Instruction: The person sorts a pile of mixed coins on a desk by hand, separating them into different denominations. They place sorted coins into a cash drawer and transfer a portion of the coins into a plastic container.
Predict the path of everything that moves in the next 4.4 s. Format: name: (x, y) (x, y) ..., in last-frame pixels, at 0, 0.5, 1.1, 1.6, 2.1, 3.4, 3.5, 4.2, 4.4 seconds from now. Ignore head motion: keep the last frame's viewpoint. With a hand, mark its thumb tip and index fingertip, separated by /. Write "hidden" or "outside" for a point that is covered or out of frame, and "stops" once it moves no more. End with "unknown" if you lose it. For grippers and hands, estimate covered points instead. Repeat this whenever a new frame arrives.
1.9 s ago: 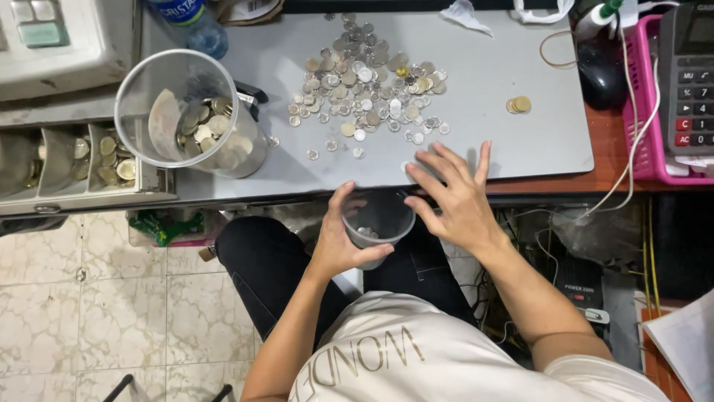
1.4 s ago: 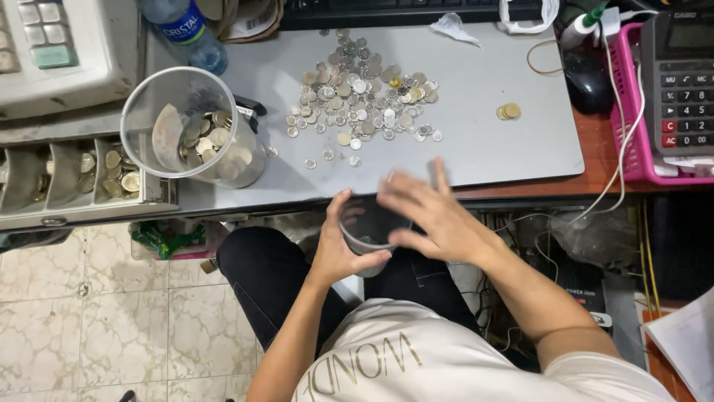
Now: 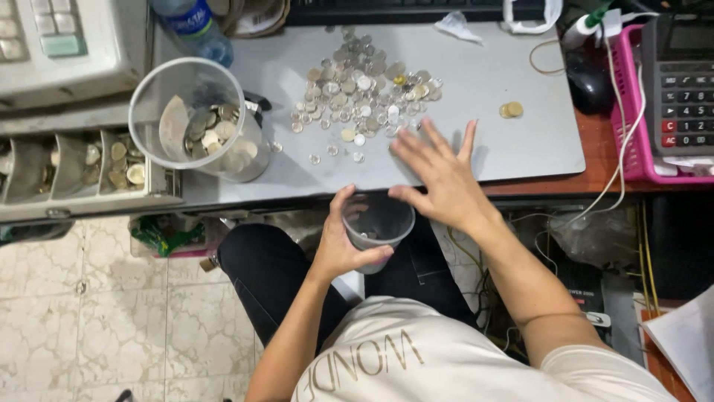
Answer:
small clear plastic cup: (377, 223) (377, 225) (378, 223) (374, 226) (379, 223) (375, 224) (376, 224) (360, 221) (361, 221)
left hand: (389, 253)/(351, 185) (391, 255)/(351, 185) (391, 253)/(352, 186) (390, 254)/(352, 185) (392, 254)/(354, 185) (387, 253)/(352, 185) (388, 255)/(353, 186) (377, 250)/(328, 182) (378, 251)/(328, 184)
right hand: (384, 195)/(390, 145) (401, 182)/(412, 133) (386, 213)/(395, 178) (375, 236)/(372, 199) (376, 210)/(374, 161) (377, 251)/(369, 206) (378, 244)/(370, 198) (376, 229)/(367, 189) (379, 211)/(373, 159)

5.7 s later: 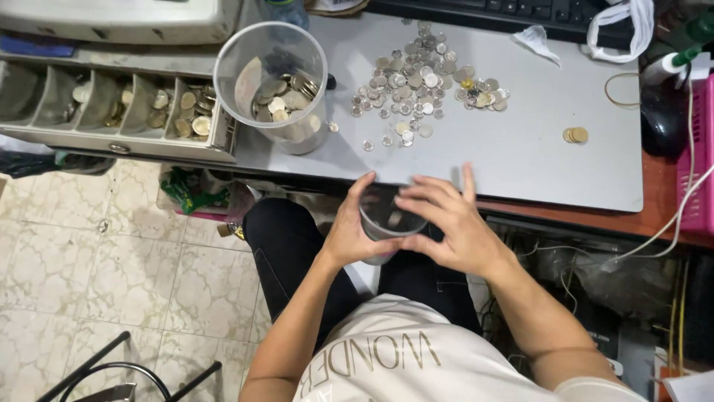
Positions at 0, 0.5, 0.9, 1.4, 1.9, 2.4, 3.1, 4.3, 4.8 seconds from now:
small clear plastic cup: (392, 213) (387, 212) (388, 212) (384, 212) (379, 211) (377, 212) (389, 216) stops
left hand: (402, 246)/(371, 172) (398, 242)/(364, 169) (399, 242)/(363, 168) (399, 242)/(364, 167) (393, 239)/(356, 166) (394, 242)/(355, 169) (400, 242)/(363, 169) stops
right hand: (399, 249)/(397, 206) (395, 200)/(398, 156) (397, 186)/(404, 140) (394, 199)/(400, 162) (380, 211)/(381, 174) (363, 191)/(360, 155) (438, 134)/(481, 81) (392, 212)/(399, 163) (404, 194)/(418, 149)

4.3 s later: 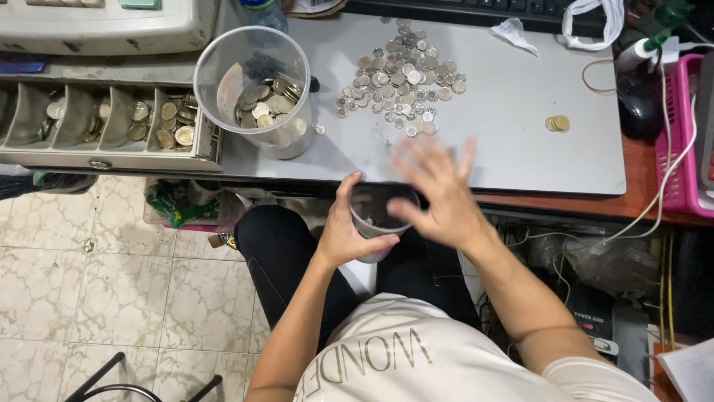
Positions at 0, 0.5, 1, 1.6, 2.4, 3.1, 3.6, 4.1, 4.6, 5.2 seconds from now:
bright yellow coin: (452, 78) (452, 78) (452, 78) (452, 78) (452, 78) (452, 78) (452, 78) (452, 78) (454, 76) (472, 65)
right hand: (385, 210)/(389, 162) (397, 192)/(407, 146) (392, 188)/(412, 133) (394, 210)/(401, 164) (458, 150)/(481, 124) (388, 211)/(385, 156) (412, 188)/(428, 121) (424, 197)/(436, 131) (424, 127)/(454, 77) (422, 155)/(423, 118)

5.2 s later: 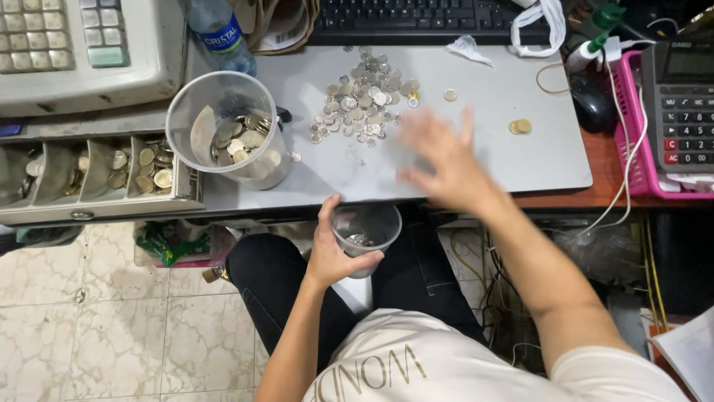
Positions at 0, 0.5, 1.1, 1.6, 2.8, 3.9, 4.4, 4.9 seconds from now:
left hand: (382, 257)/(338, 193) (381, 257)/(338, 194) (382, 256)/(338, 192) (382, 255)/(338, 190) (382, 257)/(340, 192) (380, 262)/(330, 190) (373, 262)/(333, 193) (370, 265)/(332, 193)
right hand: (396, 173)/(393, 138) (405, 138)/(418, 90) (396, 156)/(395, 111) (390, 221)/(387, 184) (387, 231)/(371, 198) (373, 230)/(366, 177) (377, 205)/(372, 165) (366, 216)/(366, 165)

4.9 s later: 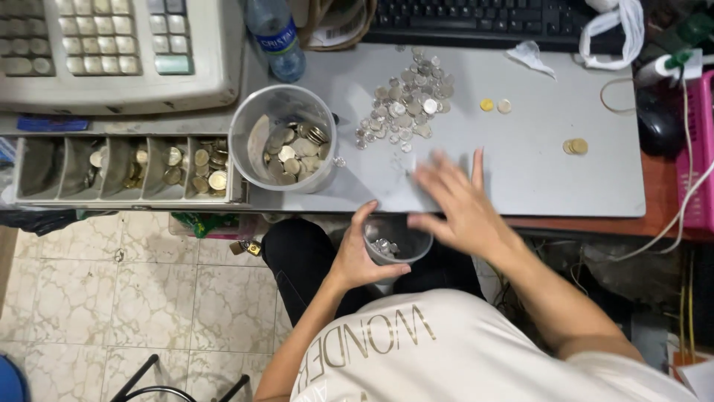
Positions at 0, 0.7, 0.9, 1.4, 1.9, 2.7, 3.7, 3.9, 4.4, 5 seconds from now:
left hand: (405, 271)/(372, 198) (404, 274)/(372, 200) (397, 273)/(357, 196) (399, 272)/(359, 193) (405, 273)/(367, 195) stops
right hand: (405, 226)/(410, 174) (391, 215)/(393, 163) (398, 263)/(385, 220) (401, 229)/(387, 180) (403, 192)/(404, 128) (389, 246)/(385, 188) (396, 248)/(385, 190) (391, 237)/(385, 180) (403, 249)/(385, 204) (399, 246)/(391, 208)

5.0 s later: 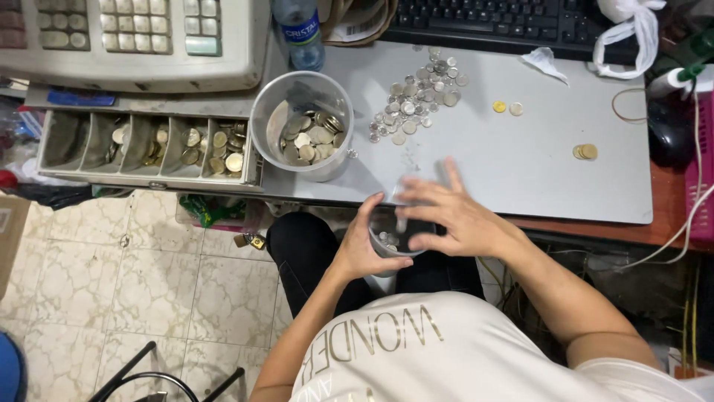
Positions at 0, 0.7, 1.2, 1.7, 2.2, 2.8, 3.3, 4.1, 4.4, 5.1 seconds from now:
left hand: (408, 265)/(379, 191) (399, 259)/(362, 186) (398, 259)/(363, 187) (397, 260)/(364, 189) (397, 261)/(364, 190) (404, 268)/(365, 189) (417, 267)/(385, 185) (413, 267)/(389, 193) stops
right hand: (406, 238)/(399, 201) (387, 196)/(392, 141) (383, 224)/(386, 182) (380, 212)/(381, 159) (373, 214)/(369, 169) (406, 228)/(393, 182) (406, 187)/(416, 119) (413, 242)/(419, 193) (407, 205)/(425, 154) (415, 228)/(425, 194)

